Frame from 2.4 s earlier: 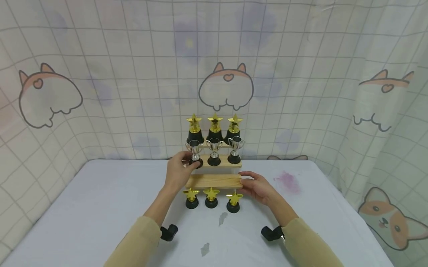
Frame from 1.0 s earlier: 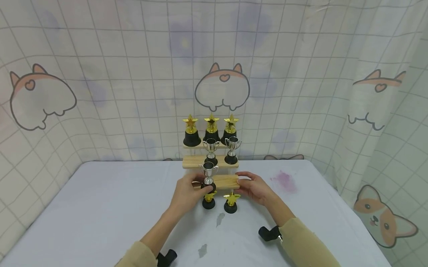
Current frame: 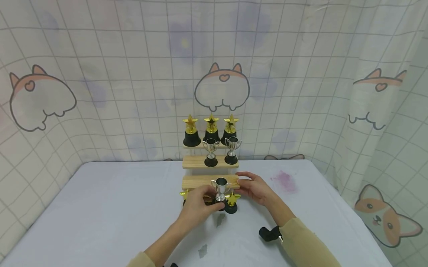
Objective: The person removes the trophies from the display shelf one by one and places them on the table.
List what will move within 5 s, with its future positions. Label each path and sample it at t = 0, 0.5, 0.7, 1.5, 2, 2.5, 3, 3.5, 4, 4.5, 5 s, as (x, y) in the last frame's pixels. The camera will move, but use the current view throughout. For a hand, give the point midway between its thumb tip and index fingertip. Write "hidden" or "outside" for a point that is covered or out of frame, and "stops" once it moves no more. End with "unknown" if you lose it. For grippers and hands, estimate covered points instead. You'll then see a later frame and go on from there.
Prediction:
silver cup trophy with black base: (221, 194) (228, 201) (233, 206) (234, 214) (234, 213) (233, 209) stops
left hand: (221, 197) (228, 204) (232, 209) (234, 217) (234, 215) (233, 211) (232, 212) (223, 201) (214, 175) (203, 158) (202, 149)

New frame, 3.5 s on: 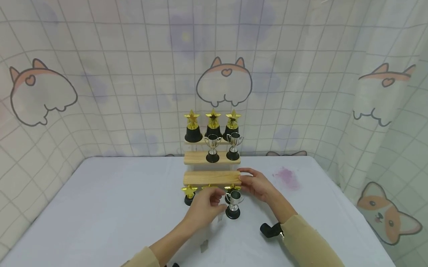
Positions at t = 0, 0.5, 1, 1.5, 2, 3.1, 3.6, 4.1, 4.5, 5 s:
left hand: (225, 197) (216, 171) (204, 155) (203, 145) (204, 144) (212, 149) stops

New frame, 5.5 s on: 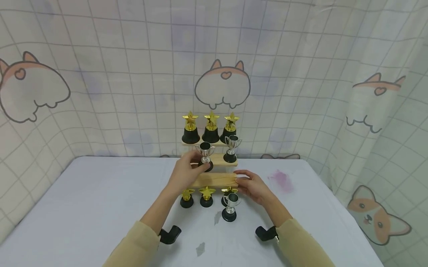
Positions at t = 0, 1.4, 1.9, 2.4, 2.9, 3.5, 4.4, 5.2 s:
silver cup trophy with black base: (205, 157) (191, 175) (183, 187) (191, 202) (200, 204) (207, 206) stops
left hand: (208, 160) (195, 179) (187, 192) (193, 204) (201, 206) (209, 208) (210, 208) (203, 198)

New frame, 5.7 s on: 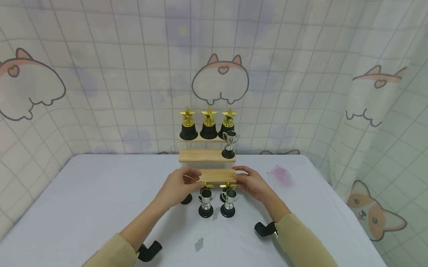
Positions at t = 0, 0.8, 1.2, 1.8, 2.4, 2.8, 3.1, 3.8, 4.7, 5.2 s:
left hand: (202, 178) (217, 157) (221, 154) (227, 147) (225, 149) (227, 149) (229, 148) (230, 149) (232, 151) (232, 153)

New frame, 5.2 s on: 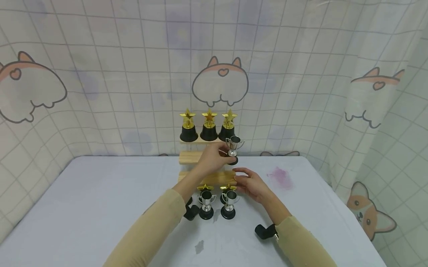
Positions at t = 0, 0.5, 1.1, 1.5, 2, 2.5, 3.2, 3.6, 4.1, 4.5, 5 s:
silver cup trophy with black base: (233, 151) (230, 154) (218, 159) (214, 161) (208, 165) (205, 171) (196, 173) (192, 175) (186, 182) (183, 184) (180, 196)
left hand: (232, 154) (229, 158) (218, 162) (214, 164) (209, 169) (206, 174) (198, 177) (194, 179) (190, 185) (187, 189) (183, 198)

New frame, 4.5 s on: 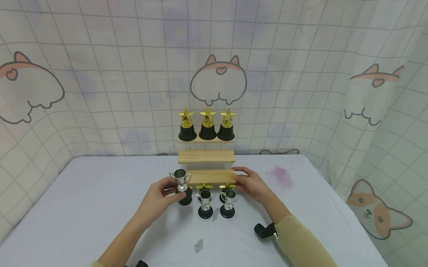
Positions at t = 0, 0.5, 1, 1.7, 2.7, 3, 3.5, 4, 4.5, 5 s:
silver cup trophy with black base: (181, 184) (179, 196) (181, 201) (178, 204) stops
left hand: (185, 188) (182, 198) (182, 203) (181, 207) (183, 208) (182, 208) (180, 204) (177, 190) (180, 181) (185, 166)

